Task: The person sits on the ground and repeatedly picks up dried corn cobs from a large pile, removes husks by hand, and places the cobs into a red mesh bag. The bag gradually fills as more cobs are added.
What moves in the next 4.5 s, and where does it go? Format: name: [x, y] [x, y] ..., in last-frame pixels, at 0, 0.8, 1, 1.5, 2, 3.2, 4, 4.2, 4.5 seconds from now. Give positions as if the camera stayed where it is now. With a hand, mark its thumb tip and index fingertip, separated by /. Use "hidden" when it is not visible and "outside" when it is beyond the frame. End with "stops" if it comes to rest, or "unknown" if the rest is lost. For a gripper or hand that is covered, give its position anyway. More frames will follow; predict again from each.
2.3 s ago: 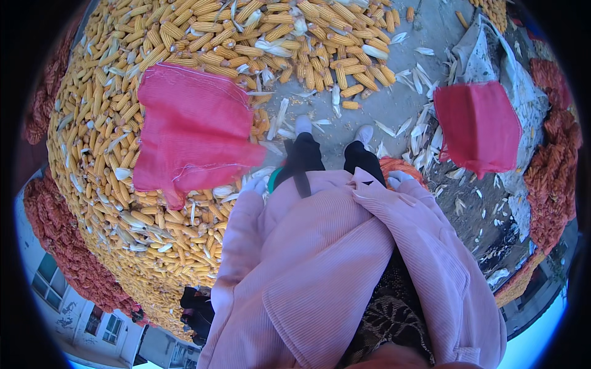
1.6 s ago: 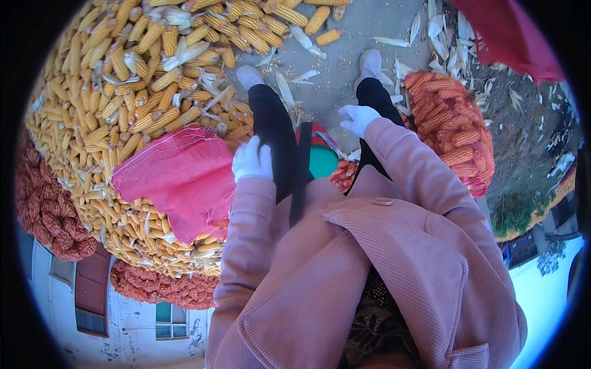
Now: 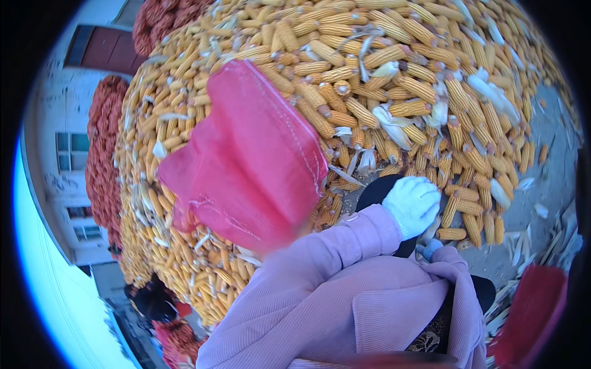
red mesh bag: [249, 157] [249, 157] [244, 173] [381, 127] [533, 169] [487, 269] [448, 264] [448, 256] [443, 258]
left hand: [433, 211]/[437, 199] [275, 226]/[271, 243] [234, 208]/[230, 209] [407, 322]/[416, 322] [340, 237]/[339, 229] [425, 262]/[422, 256] [461, 263]/[474, 257] [437, 278]/[453, 280] [461, 236]/[455, 246]
right hand: [419, 247]/[423, 243] [439, 250]/[446, 232] [440, 249]/[445, 232] [420, 239]/[412, 209] unknown

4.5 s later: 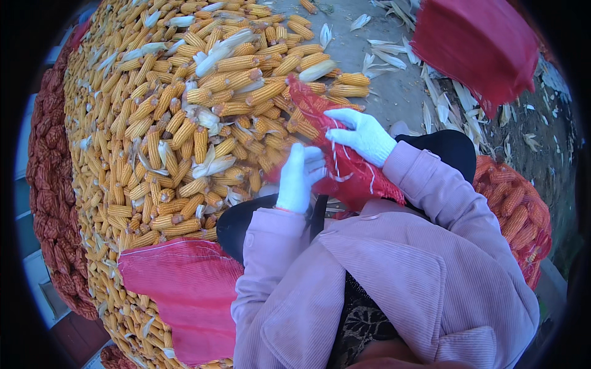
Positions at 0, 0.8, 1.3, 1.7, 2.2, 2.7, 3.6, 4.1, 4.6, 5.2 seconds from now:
red mesh bag: [342, 161] [338, 170] [334, 170] [326, 144] [309, 122] [296, 133] [358, 131] [284, 147] [247, 184] [247, 204]
left hand: [299, 145]/[322, 150] [296, 144]/[306, 136] [305, 146]/[306, 135] [278, 148]/[282, 137] [210, 167]/[216, 146] [223, 152]/[249, 142] [256, 144]/[238, 134] [137, 193]/[143, 158] [170, 232]/[163, 221] [168, 270]/[165, 238]
right hand: [331, 136]/[327, 117] [319, 147]/[315, 137] [320, 159]/[315, 155] [358, 93]/[340, 98] [420, 53]/[411, 44] [398, 49]/[421, 28] [425, 28]/[399, 29] [471, 96]/[452, 74] [347, 110]/[302, 103] [315, 83]/[313, 79]

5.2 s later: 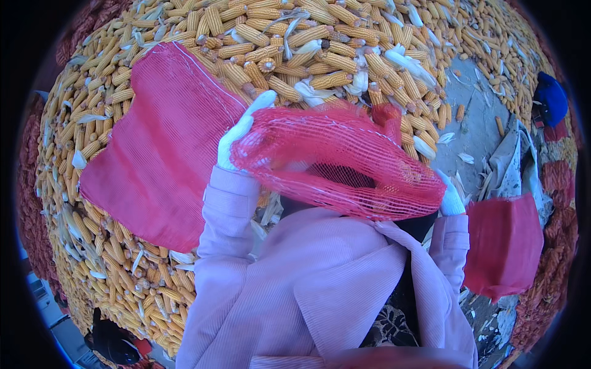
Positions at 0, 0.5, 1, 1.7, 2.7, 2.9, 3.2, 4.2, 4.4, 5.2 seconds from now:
red mesh bag: [337, 161] [347, 172] [382, 190] [352, 184] [392, 215] [357, 189] [377, 187] [381, 198] [384, 192] [379, 199]
left hand: [244, 115]/[271, 95] [297, 122]/[327, 117] [364, 191]/[371, 146] [246, 197]/[275, 169] [246, 172]/[278, 166] [233, 138]/[278, 128] [305, 135]/[348, 136] [330, 256]/[353, 237] [313, 224]/[331, 204] [269, 226]/[287, 202]
right hand: [447, 170]/[443, 163] [363, 162]/[359, 138] [381, 159]/[371, 174] [442, 164]/[447, 146] [493, 217]/[480, 200] [460, 192]/[455, 187] [433, 201]/[473, 167] [462, 173]/[468, 165] [463, 184]/[464, 174] [471, 195]/[466, 182]

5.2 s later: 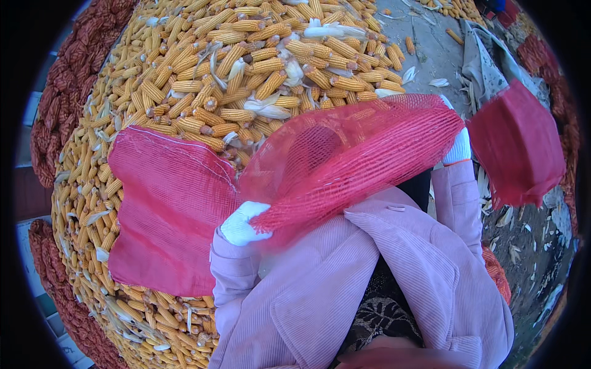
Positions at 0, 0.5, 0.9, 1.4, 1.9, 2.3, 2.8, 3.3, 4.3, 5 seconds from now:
red mesh bag: [346, 161] [299, 161] [284, 179] [330, 136] [344, 125] [360, 103] [347, 138] [385, 128] [304, 109] [326, 103]
left hand: [257, 233]/[268, 206] [196, 156]/[210, 138] [194, 199]/[224, 166] [187, 156]/[201, 144] [317, 124]/[334, 118] [269, 116]/[287, 103] [261, 118]/[276, 97] [314, 102]/[321, 88] [243, 94]/[250, 93] [274, 88]/[279, 87]
right hand: [445, 109]/[433, 100] [436, 118]/[427, 114] [363, 155]/[360, 111] [421, 111]/[412, 104] [410, 124]/[391, 109] [448, 160]/[428, 120] [408, 93]/[398, 75] [461, 71]/[462, 53] [372, 180]/[372, 180] [372, 172]/[371, 165]

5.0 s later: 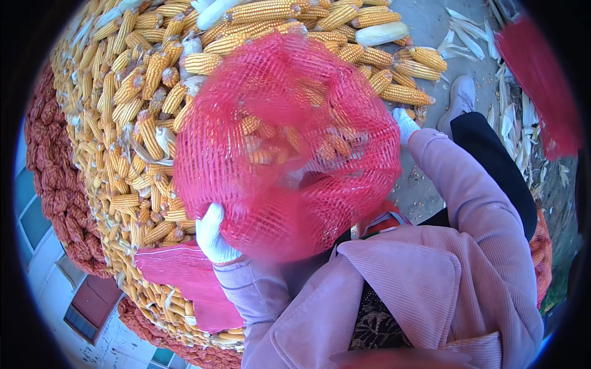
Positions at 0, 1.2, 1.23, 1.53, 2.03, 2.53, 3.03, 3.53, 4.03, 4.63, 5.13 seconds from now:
red mesh bag: [286, 148] [240, 229] [241, 228] [243, 207] [246, 192] [249, 204] [323, 321] [405, 217] [384, 217] [375, 236] [378, 202]
corn cob with dry husk: hidden [373, 144] [373, 144] [373, 144] [373, 144] [359, 132] [524, 153] [524, 206] [423, 219] [420, 200] [432, 155]
left hand: [204, 206]/[211, 177] [214, 230]/[228, 200] [214, 225]/[228, 196] [210, 205]/[225, 181] [206, 195]/[221, 176] [221, 184]/[237, 161] [268, 330]/[297, 293] [359, 183]/[372, 165] [345, 195]/[352, 168] [325, 212]/[343, 184] [288, 206]/[319, 188]
right hand: [395, 131]/[391, 121] [381, 139]/[359, 141] [390, 105]/[371, 109] [374, 147]/[381, 139] [375, 150]/[374, 137] [363, 141]/[363, 126] [541, 145]/[548, 114] [540, 215]/[531, 150] [421, 202]/[406, 193] [415, 183]/[400, 174] [426, 154]/[434, 126]

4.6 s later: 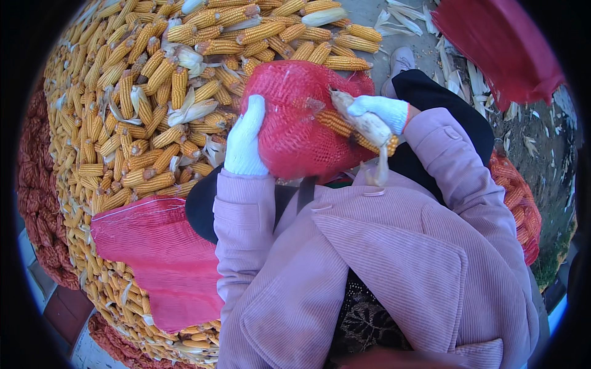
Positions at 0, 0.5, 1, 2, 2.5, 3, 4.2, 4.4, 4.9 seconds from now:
red mesh bag: [305, 120] [309, 105] [337, 141] stops
corn cob with dry husk: [360, 125] [363, 83] [382, 59] [304, 82] [261, 91] [286, 72] [281, 77] [284, 74] [283, 80]
left hand: [256, 100]/[275, 88] [227, 108]/[253, 91] [319, 152]/[295, 132] [331, 105]/[311, 88] [228, 81]/[269, 70] [272, 82]/[281, 77] [261, 81]/[269, 66] [268, 78]/[270, 60] [257, 81]/[267, 66]
right hand: [350, 105]/[338, 109] [356, 80]/[363, 65] [393, 54]/[354, 35] [315, 49]/[301, 56] [291, 91]/[289, 107] [285, 94]/[293, 74] [285, 100]/[294, 51] [285, 98]/[288, 63] [283, 88]/[284, 72]

